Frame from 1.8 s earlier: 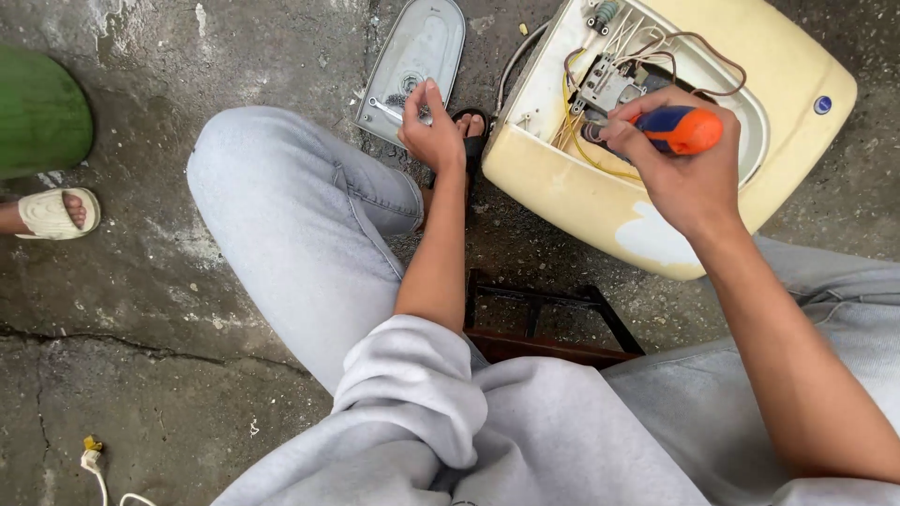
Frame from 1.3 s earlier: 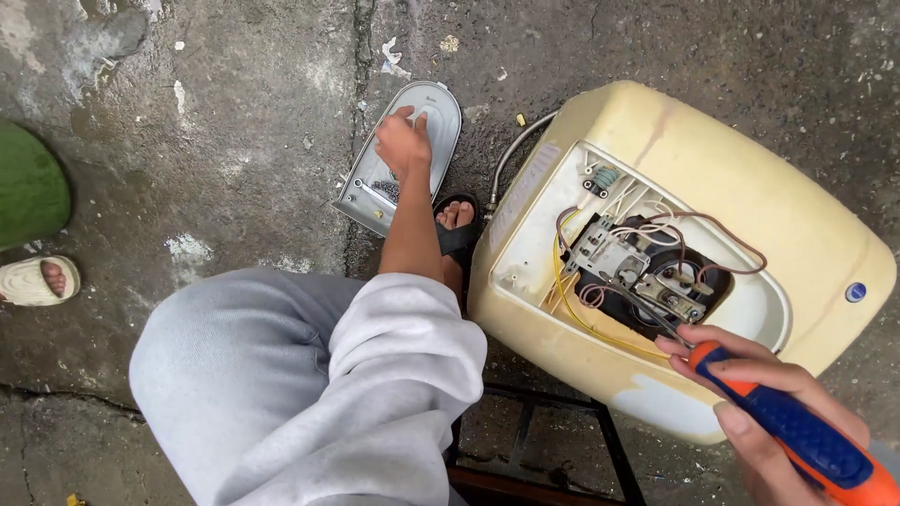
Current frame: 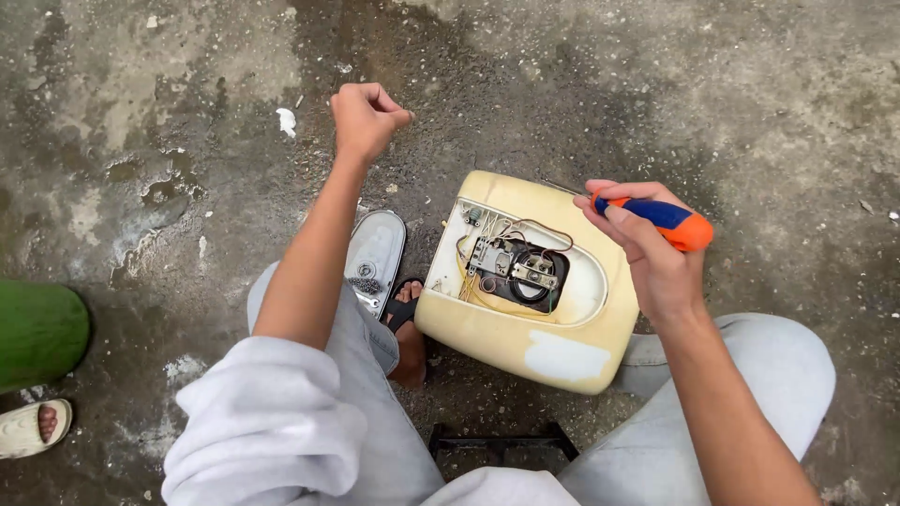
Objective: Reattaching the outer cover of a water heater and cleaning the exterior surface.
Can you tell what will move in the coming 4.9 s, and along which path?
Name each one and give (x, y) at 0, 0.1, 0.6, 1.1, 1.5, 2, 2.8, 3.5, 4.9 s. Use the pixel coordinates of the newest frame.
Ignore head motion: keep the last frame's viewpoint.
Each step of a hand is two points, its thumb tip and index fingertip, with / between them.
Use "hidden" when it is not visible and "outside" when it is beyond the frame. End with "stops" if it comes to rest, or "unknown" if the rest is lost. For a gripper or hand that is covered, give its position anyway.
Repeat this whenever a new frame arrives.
orange and blue screwdriver: (640, 215) (638, 220) (590, 305) (587, 323) (583, 319) (571, 278) (543, 182) (537, 208) (497, 207)
left hand: (410, 117)/(398, 121) (448, 132)/(429, 123) (471, 204)/(484, 203) (479, 203)/(492, 215) (474, 204)/(488, 220) (471, 198)/(483, 216) (459, 184)/(429, 230) (454, 212)/(449, 197) (467, 234)/(483, 196)
right hand: (615, 214)/(608, 199) (611, 222)/(603, 200) (571, 327)/(560, 287) (569, 349)/(554, 306) (573, 344)/(554, 304) (563, 288)/(599, 277) (535, 183)/(555, 178) (527, 217)/(541, 197) (489, 222)/(499, 188)

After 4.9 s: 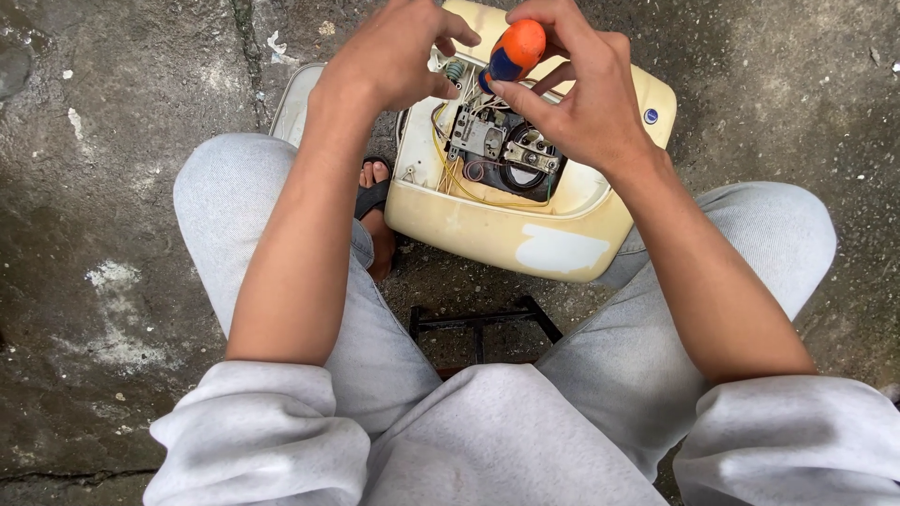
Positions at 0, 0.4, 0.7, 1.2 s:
orange and blue screwdriver: (508, 60) (494, 45) (503, 51) (513, 54)
left hand: (453, 101)/(473, 39) (489, 97)/(478, 62) (486, 101)/(485, 77) (512, 101)/(512, 39)
right hand: (493, 86)/(514, 29) (477, 74)/(495, 19) (512, 66)/(528, 38) (491, 21)/(563, 37)

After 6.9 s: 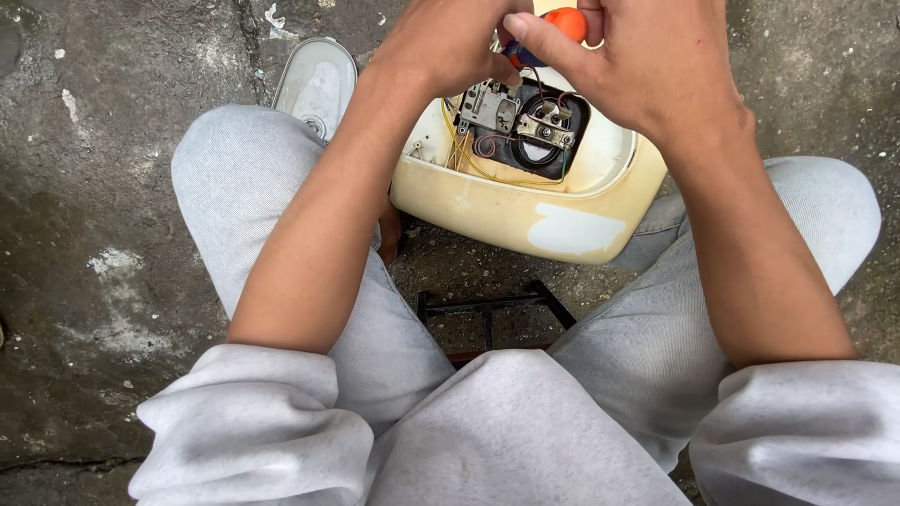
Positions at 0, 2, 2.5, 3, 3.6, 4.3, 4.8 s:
orange and blue screwdriver: (541, 42) (527, 18) (520, 16) (517, 13) (529, 15) stops
left hand: (515, 83)/(512, 42) (511, 70)/(498, 39) (512, 62)/(492, 29) (503, 64)/(496, 27) (502, 85)/(494, 40) (500, 84)/(494, 47) (501, 84)/(496, 49)

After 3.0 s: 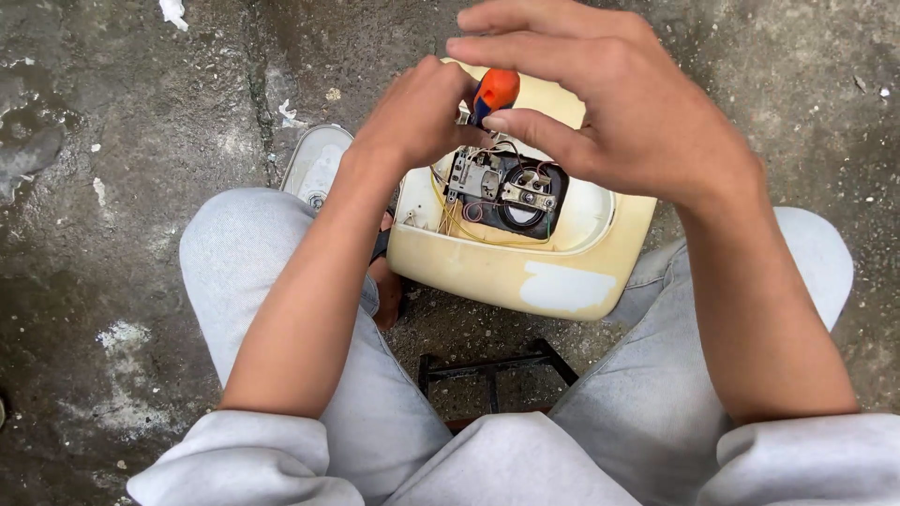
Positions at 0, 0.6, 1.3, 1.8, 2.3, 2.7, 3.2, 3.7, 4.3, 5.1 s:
orange and blue screwdriver: (491, 97) (499, 99) (497, 106) (498, 102) (502, 105) (506, 106) (506, 108) (497, 101) (494, 113) (494, 96)
left hand: (482, 139)/(473, 108) (482, 157)/(473, 120) (480, 156)/(472, 125) (482, 156)/(475, 127) (486, 153)/(472, 126) (487, 154)/(476, 132) (489, 158)/(477, 120) (486, 157)/(481, 123) (485, 157)/(477, 125) (489, 159)/(469, 120)
right hand: (496, 112)/(453, 61) (473, 96)/(487, 28) (478, 111)/(539, 107) (483, 122)/(522, 89) (500, 122)/(508, 67) (481, 121)/(547, 106) (479, 102)/(552, 95) (488, 106)/(501, 78) (506, 118)/(497, 86) (484, 105)/(522, 85)

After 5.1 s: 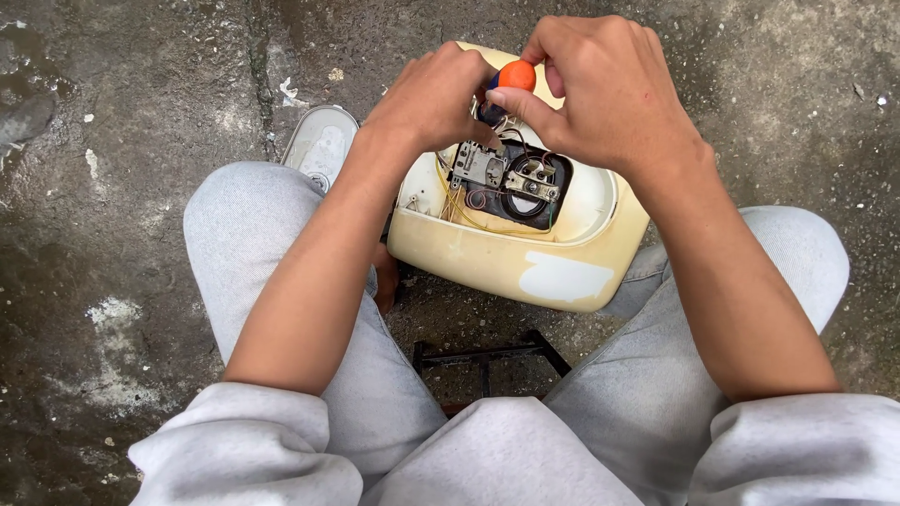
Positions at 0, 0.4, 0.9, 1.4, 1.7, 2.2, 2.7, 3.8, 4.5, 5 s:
orange and blue screwdriver: (506, 84) (506, 81) (501, 83) (504, 77) (504, 81) (516, 91) (522, 107) (674, 158) (639, 163) (629, 158)
left hand: (497, 148)/(479, 108) (491, 140)/(470, 108) (490, 141)/(471, 100) (490, 137)/(468, 103) (482, 138)/(466, 101) (440, 135)/(428, 110) (429, 144)/(420, 125) (430, 138)/(417, 139) (448, 143)/(428, 138) (446, 147)/(421, 134)
right hand: (498, 93)/(537, 73) (485, 73)/(549, 77) (497, 97)/(518, 61) (480, 76)/(542, 60) (473, 70)/(545, 64) (488, 125)/(508, 80) (485, 125)/(494, 113) (616, 151)/(621, 137) (583, 159)/(592, 150) (570, 156)/(579, 145)

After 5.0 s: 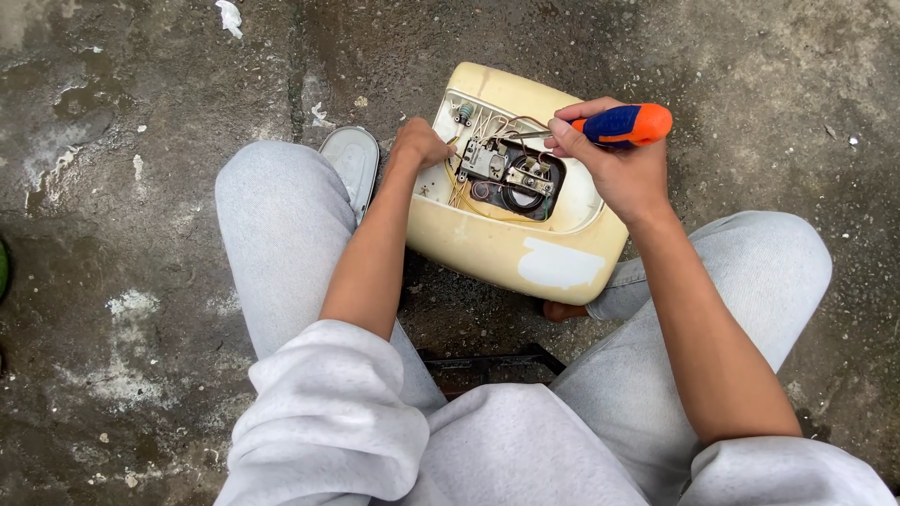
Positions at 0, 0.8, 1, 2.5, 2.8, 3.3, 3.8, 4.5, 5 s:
orange and blue screwdriver: (599, 126) (610, 131) (608, 134) (588, 139) (590, 145) (581, 152) (572, 154) (574, 160) (567, 160)
left hand: (451, 152)/(429, 142) (452, 146)/(425, 147) (452, 146)/(427, 150) (445, 147)/(436, 145) (443, 145)/(442, 147) (438, 145)/(444, 152) (440, 149)/(444, 158) (445, 140)/(441, 153) (451, 143)/(439, 151)
right hand: (550, 125)/(558, 118) (568, 129)/(575, 124) (566, 132)/(573, 127) (543, 142)/(551, 136) (546, 147)/(553, 142) (545, 158)/(548, 145) (538, 162)/(540, 148) (543, 165)/(544, 149) (536, 168)/(536, 152)

